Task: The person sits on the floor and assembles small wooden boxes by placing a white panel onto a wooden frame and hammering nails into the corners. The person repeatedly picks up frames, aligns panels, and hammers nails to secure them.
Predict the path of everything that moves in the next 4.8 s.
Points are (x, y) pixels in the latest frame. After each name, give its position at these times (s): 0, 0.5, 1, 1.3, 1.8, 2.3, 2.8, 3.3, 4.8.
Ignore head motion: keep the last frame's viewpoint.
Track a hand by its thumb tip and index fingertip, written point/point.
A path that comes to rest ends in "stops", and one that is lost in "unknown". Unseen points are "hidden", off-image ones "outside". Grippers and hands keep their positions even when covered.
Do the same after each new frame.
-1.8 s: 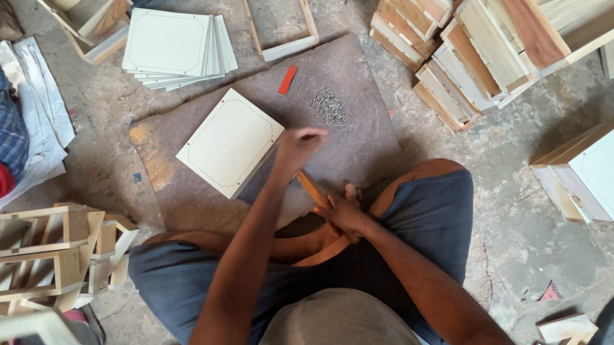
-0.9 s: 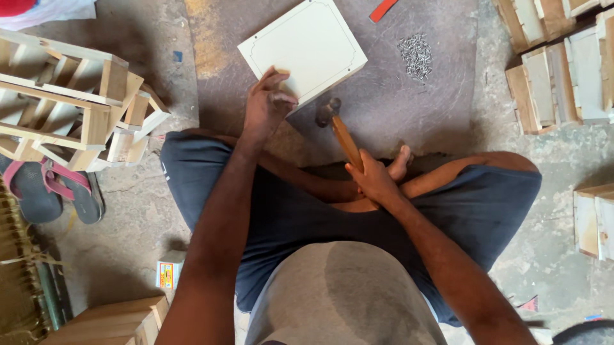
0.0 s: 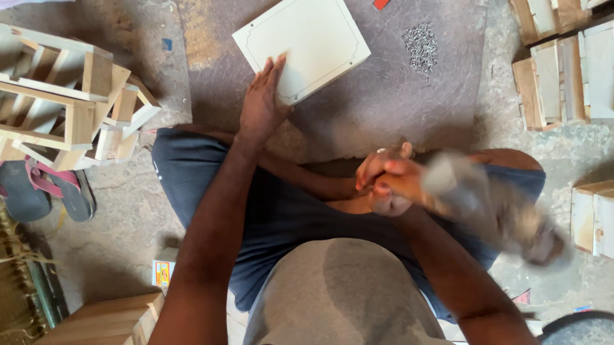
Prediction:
wooden-handled hammer: (451, 196) (344, 134) (351, 112) (344, 136) (358, 148) (376, 163) (376, 163) (376, 163) (488, 93)
wooden box with white panel: (302, 46) (304, 58) (306, 46) (321, 50) (448, 133) outside outside stops
open wooden box frame: outside outside outside outside outside outside outside outside (292, 84)
left hand: (288, 105)/(280, 55) (275, 54)/(258, 29) (267, 30)/(251, 24) (289, 55)/(263, 17) (412, 154)/(400, 91) (430, 192)/(424, 176) (313, 140)/(302, 137) (318, 139)/(319, 128) (331, 111)/(322, 89)
right hand: (365, 165)/(372, 149) (346, 163)/(353, 160) (349, 147)/(354, 149) (333, 152)/(339, 154) (457, 166)/(473, 138) outside outside (558, 161)/outside (442, 139)/(496, 113)

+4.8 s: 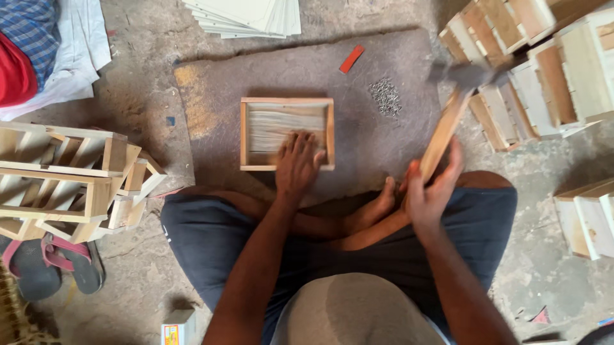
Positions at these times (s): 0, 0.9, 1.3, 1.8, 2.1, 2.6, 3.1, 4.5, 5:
wooden-handled hammer: (447, 125) (282, 106) (380, 214) stops
open wooden box frame: (287, 133) (294, 138) (300, 131) (309, 133) (290, 130) (300, 129) (311, 135) (296, 118) (298, 115)
white panel: outside outside outside outside outside (258, 15) (310, 126) (300, 111) (303, 107)
left hand: (321, 151)/(312, 134) (333, 149)/(320, 131) (340, 145)/(324, 128) (245, 102)/(236, 95) (250, 97)/(245, 90) (222, 82)/(243, 86) (279, 139)/(265, 115) (274, 159)/(260, 143) (314, 76)/(309, 70)
right hand: (415, 163)/(452, 137) (299, 129)/(294, 106) (378, 233)/(382, 213) (314, 89)/(318, 74) (257, 32)/(271, 2) (317, 35)/(312, 23) (353, 159)/(347, 144) (337, 144)/(337, 130) (337, 141)/(337, 127)

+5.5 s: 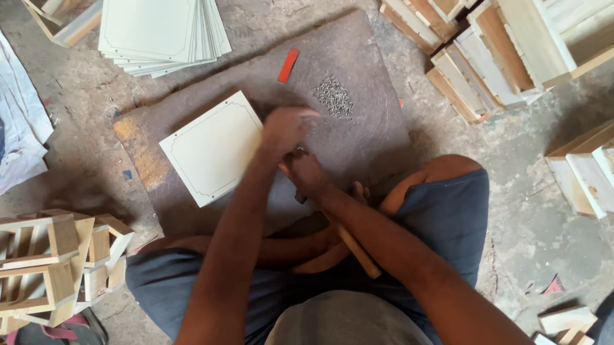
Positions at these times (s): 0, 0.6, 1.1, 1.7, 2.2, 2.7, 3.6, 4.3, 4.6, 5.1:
wooden-handled hammer: (343, 235) (343, 235) (343, 235) (318, 180) (354, 166) (351, 172) (327, 196) (326, 207) (323, 196) (328, 187)
open wooden box frame: (219, 152) (225, 148) (223, 156) (223, 152) (226, 150) (226, 159) (244, 142) stops
white panel: (217, 149) (224, 144) (216, 155) (218, 151) (221, 149) (222, 159) (241, 138) stops
left hand: (313, 124)/(316, 116) (280, 121)/(282, 115) (267, 170)/(266, 167) (269, 168)/(269, 165) (268, 174)/(260, 138) (268, 179)/(253, 141) (242, 197)/(220, 180) (337, 116)/(331, 113) (332, 105)/(331, 105) (245, 144)/(249, 135)
right hand: (281, 167)/(283, 159) (282, 163)/(281, 150) (282, 170)/(275, 150) (324, 211)/(329, 187) (327, 212)/(331, 198) (341, 203)/(344, 197) (324, 218)/(339, 208) (319, 219)/(334, 203) (321, 216)/(335, 203) (333, 199)/(331, 200)

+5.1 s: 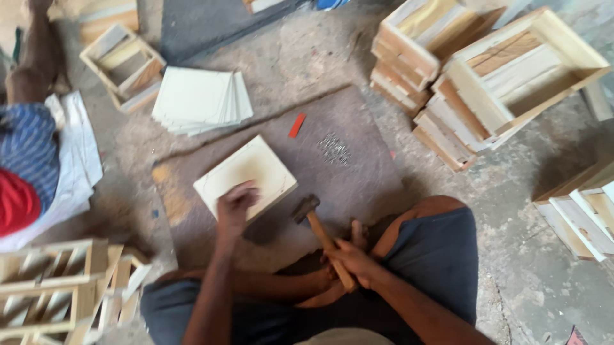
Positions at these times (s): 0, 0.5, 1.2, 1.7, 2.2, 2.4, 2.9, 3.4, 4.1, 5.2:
wooden-handled hammer: (323, 237) (306, 247) (271, 234) (257, 238) (264, 237) (293, 241) (289, 254) (279, 219) (334, 217) (322, 236)
open wooden box frame: (247, 187) (241, 193) (242, 191) (244, 194) (244, 195) (251, 190) (266, 198) (257, 190) (241, 204) (248, 201)
white panel: (245, 182) (238, 191) (239, 189) (242, 192) (241, 193) (249, 188) (271, 214) (264, 208) (241, 202) (248, 198)
left hand: (251, 191)/(255, 184) (235, 231)/(233, 226) (237, 232)/(234, 223) (232, 237)/(224, 206) (234, 238)/(225, 207) (229, 204)/(221, 190) (242, 230)/(222, 199) (246, 223)/(217, 189) (260, 231)/(264, 237) (281, 211)/(272, 198)
right hand: (327, 247)/(326, 250) (315, 268)/(321, 267) (286, 254)/(293, 245) (274, 255)/(279, 240) (286, 253)/(288, 239) (306, 264)/(314, 256) (303, 277)/(313, 276) (298, 246)/(305, 241) (334, 241)/(340, 248) (319, 256)/(326, 265)

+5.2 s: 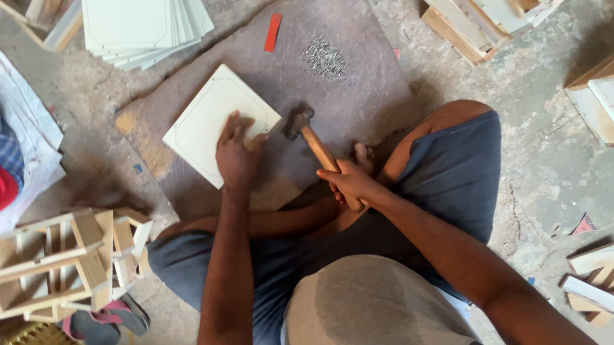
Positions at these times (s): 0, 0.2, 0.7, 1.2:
left hand: (266, 134)/(251, 119) (279, 96)/(273, 83) (297, 87)/(298, 83) (247, 129)/(246, 125)
right hand: (320, 173)/(329, 179) (316, 172)/(326, 173) (316, 164)/(323, 167) (327, 149)/(320, 155)

